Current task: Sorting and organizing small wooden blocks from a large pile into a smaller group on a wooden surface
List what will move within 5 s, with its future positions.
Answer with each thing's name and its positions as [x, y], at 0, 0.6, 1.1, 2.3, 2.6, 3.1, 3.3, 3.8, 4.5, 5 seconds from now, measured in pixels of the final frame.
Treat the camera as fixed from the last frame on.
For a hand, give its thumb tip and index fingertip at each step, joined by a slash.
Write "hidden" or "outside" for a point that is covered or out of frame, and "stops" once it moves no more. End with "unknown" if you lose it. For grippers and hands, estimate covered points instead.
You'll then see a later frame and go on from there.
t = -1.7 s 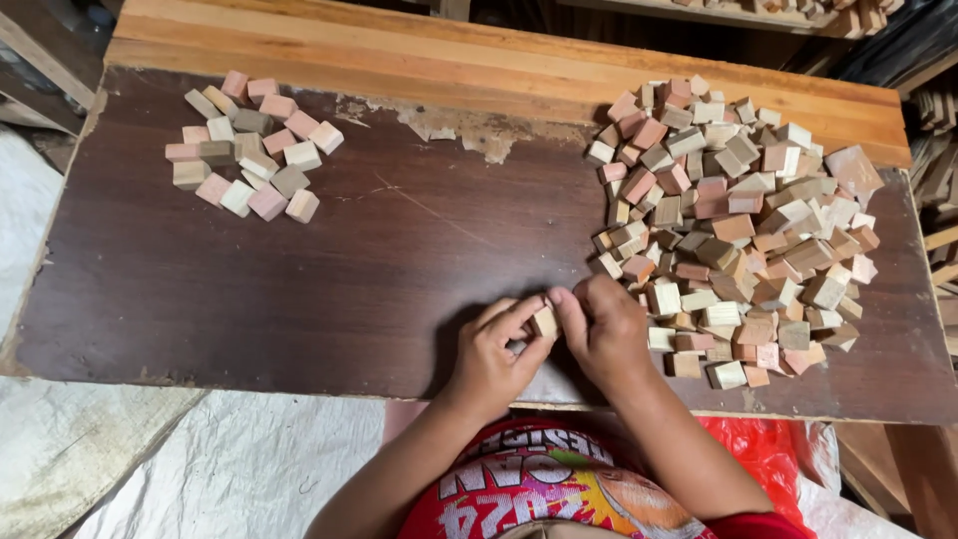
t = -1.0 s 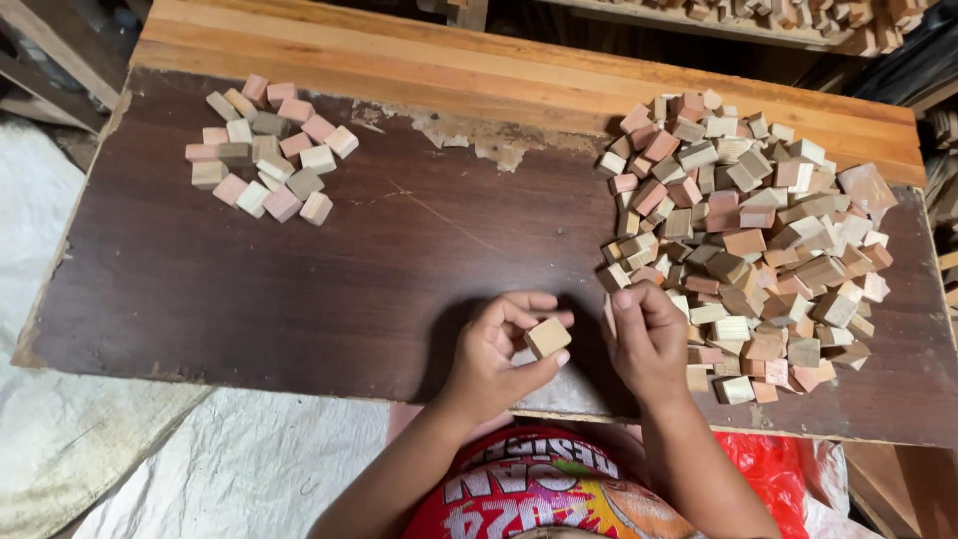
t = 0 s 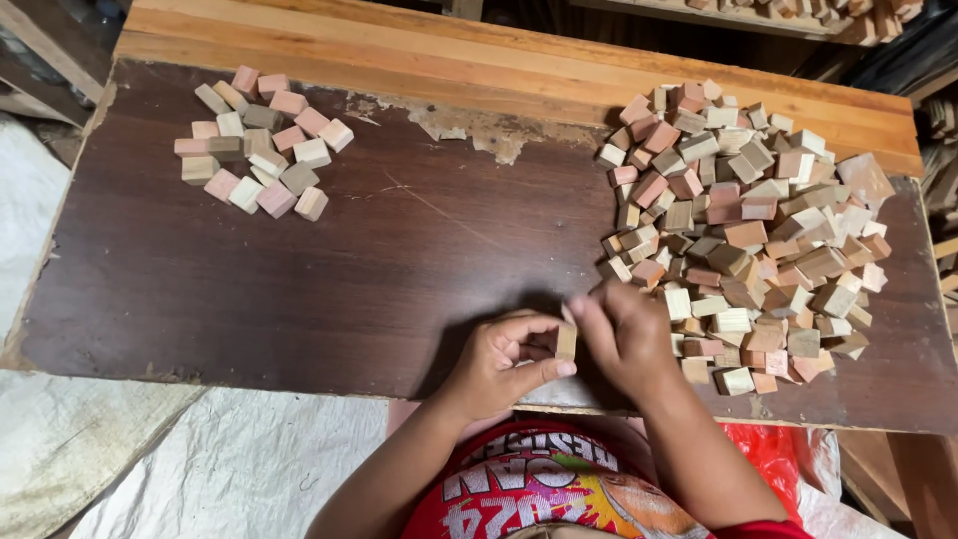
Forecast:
small tan wooden block: [566, 341] [547, 316] [551, 325] [544, 325] [553, 323] [546, 312] [548, 313] [543, 301] [546, 312] [561, 339]
small piece of sandpaper: [567, 313] [579, 308] [557, 306] [586, 320] [563, 327] [540, 326] [539, 321] [535, 311] [559, 317] [567, 305]
left hand: [573, 368]/[569, 334] [552, 346]/[548, 300] [553, 334]/[556, 315] [546, 322]/[556, 296] [549, 319]/[559, 304] [539, 309]/[552, 291] [536, 309]/[550, 291] [528, 298]/[538, 277] [551, 315]/[550, 287] [558, 336]/[559, 312]
right hand: [576, 304]/[584, 318] [589, 284]/[595, 276] [560, 299]/[572, 304] [608, 294]/[602, 307] [580, 303]/[590, 311] [547, 318]/[560, 320] [552, 322]/[561, 326] [542, 307]/[555, 310] [568, 302]/[569, 318] [578, 288]/[578, 311]

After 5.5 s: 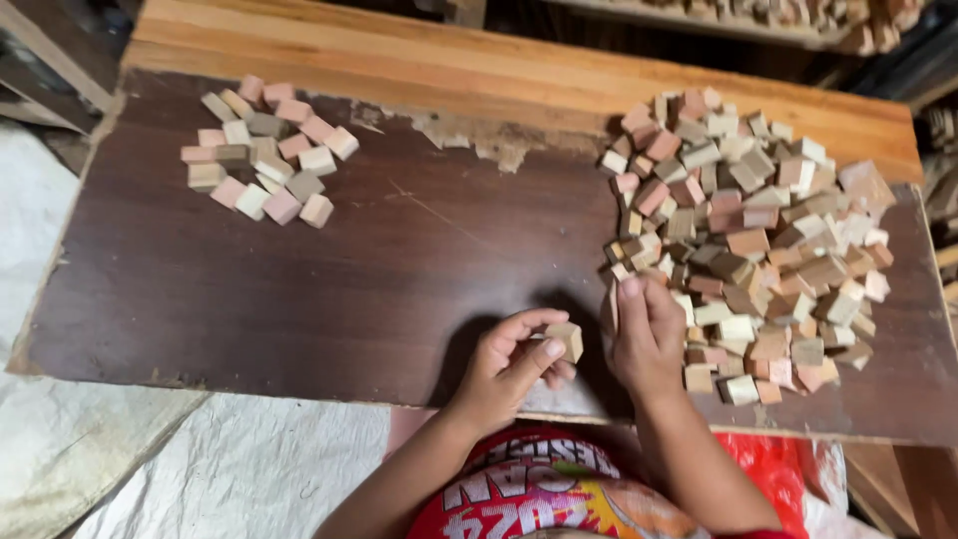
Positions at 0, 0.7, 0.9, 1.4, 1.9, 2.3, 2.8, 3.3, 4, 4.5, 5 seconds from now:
small tan wooden block: [564, 341] [536, 323] [544, 335] [558, 341] [552, 354] [553, 339] [536, 338] [545, 345] [539, 332] [547, 340] [553, 343]
small piece of sandpaper: [614, 307] [589, 324] [549, 332] [574, 326] [584, 326] [592, 326] [581, 335] [570, 344] [560, 347] [562, 344] [587, 336]
left hand: [561, 347]/[565, 321] [540, 332]/[538, 299] [546, 357]/[549, 303] [560, 365]/[560, 313] [557, 377]/[559, 327] [559, 367]/[558, 312] [544, 346]/[536, 325] [556, 363]/[550, 336] [547, 334]/[552, 310] [546, 336]/[560, 313] [539, 340]/[549, 326]
right hand: [631, 279]/[611, 316] [602, 306]/[597, 331] [562, 326]/[571, 343] [586, 316]/[590, 332] [580, 310]/[597, 318] [604, 313]/[613, 330] [550, 321]/[562, 335] [581, 318]/[578, 354] [575, 330]/[577, 365] [573, 321]/[578, 350] [604, 314]/[597, 344]

